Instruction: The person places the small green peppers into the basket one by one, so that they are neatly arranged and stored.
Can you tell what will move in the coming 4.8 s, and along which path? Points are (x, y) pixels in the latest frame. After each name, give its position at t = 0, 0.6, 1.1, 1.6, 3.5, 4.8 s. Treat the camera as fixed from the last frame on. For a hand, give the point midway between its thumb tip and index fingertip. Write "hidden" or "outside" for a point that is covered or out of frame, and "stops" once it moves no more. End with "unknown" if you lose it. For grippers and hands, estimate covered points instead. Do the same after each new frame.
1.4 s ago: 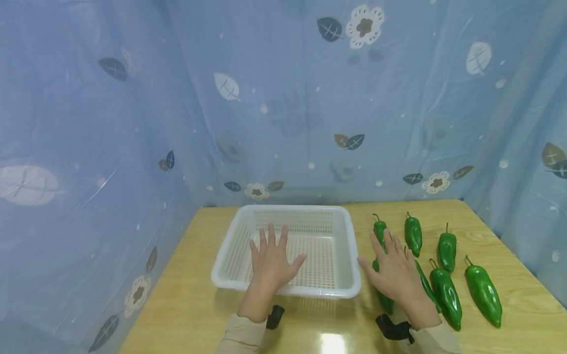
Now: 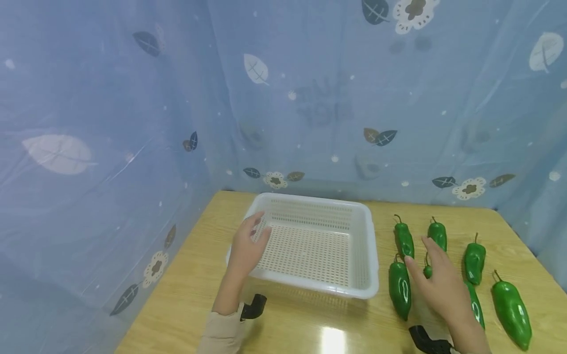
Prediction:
long green pepper: (512, 313) (512, 313) (512, 313) (507, 310) (510, 312) (477, 272)
left hand: (267, 220) (228, 226) (231, 235) (236, 239) (241, 243) (240, 243)
right hand: (419, 247) (479, 261) (518, 279) (502, 283) (502, 289) (474, 248)

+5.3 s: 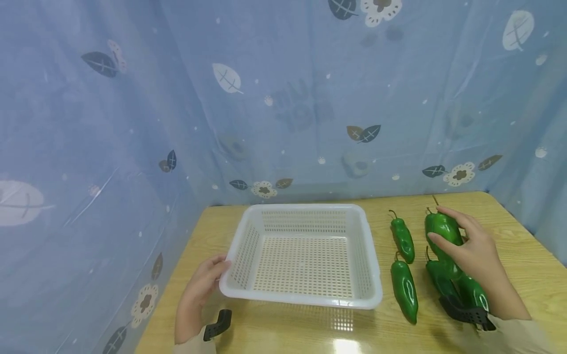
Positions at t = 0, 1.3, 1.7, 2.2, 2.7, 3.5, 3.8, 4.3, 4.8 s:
long green pepper: (444, 243) (385, 231) (369, 229) (348, 225) (321, 227) (291, 230) (283, 232) (274, 240) (267, 249)
right hand: (437, 221) (374, 211) (358, 207) (337, 204) (310, 209) (282, 213) (275, 217) (266, 226) (260, 236)

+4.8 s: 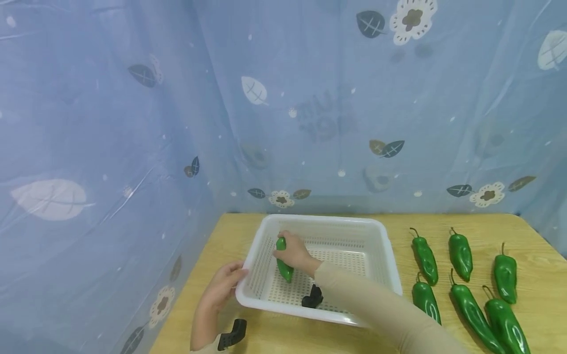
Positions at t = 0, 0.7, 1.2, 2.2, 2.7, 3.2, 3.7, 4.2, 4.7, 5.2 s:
long green pepper: (284, 259) (284, 263) (281, 264) (275, 272) stops
right hand: (277, 245) (276, 250) (274, 253) (271, 258) (271, 257) (276, 249) (288, 236) (298, 225) (319, 214) (358, 210)

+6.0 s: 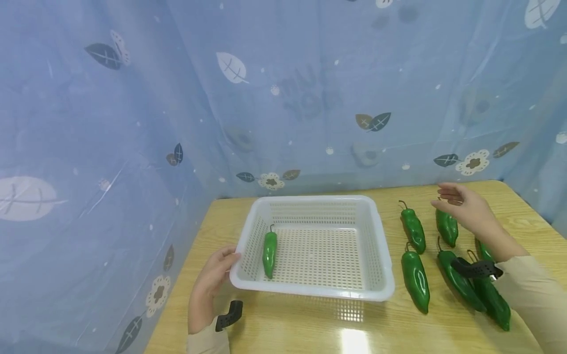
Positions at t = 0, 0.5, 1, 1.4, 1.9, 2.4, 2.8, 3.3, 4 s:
short dark green pepper: (485, 244) (485, 244) (485, 244) (489, 241) (486, 242) (487, 243) (492, 243) (494, 236) (468, 220)
right hand: (439, 192) (486, 205) (495, 218) (491, 223) (483, 224) (484, 225) (489, 224) (489, 216) (460, 200)

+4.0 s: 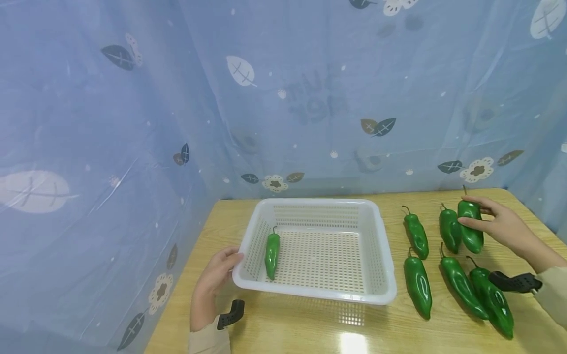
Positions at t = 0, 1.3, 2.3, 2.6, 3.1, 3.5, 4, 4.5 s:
short dark green pepper: (470, 225) (397, 214) (357, 215) (345, 218) (330, 220) (321, 219) (310, 222) (303, 227)
right hand: (464, 206) (392, 197) (350, 198) (338, 202) (322, 205) (314, 204) (303, 208) (296, 213)

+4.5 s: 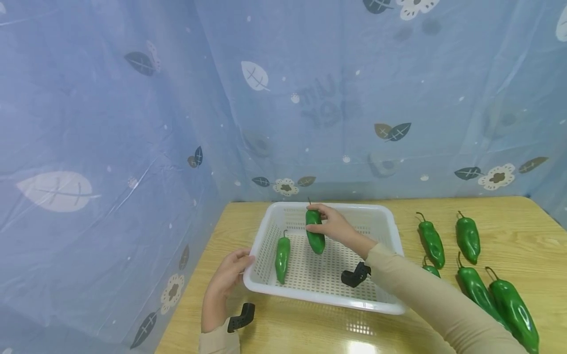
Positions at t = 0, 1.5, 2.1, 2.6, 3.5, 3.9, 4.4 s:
short dark green pepper: (315, 231) (302, 246) (300, 251) (299, 256) stops
right hand: (308, 217) (293, 235) (291, 242) (291, 247) stops

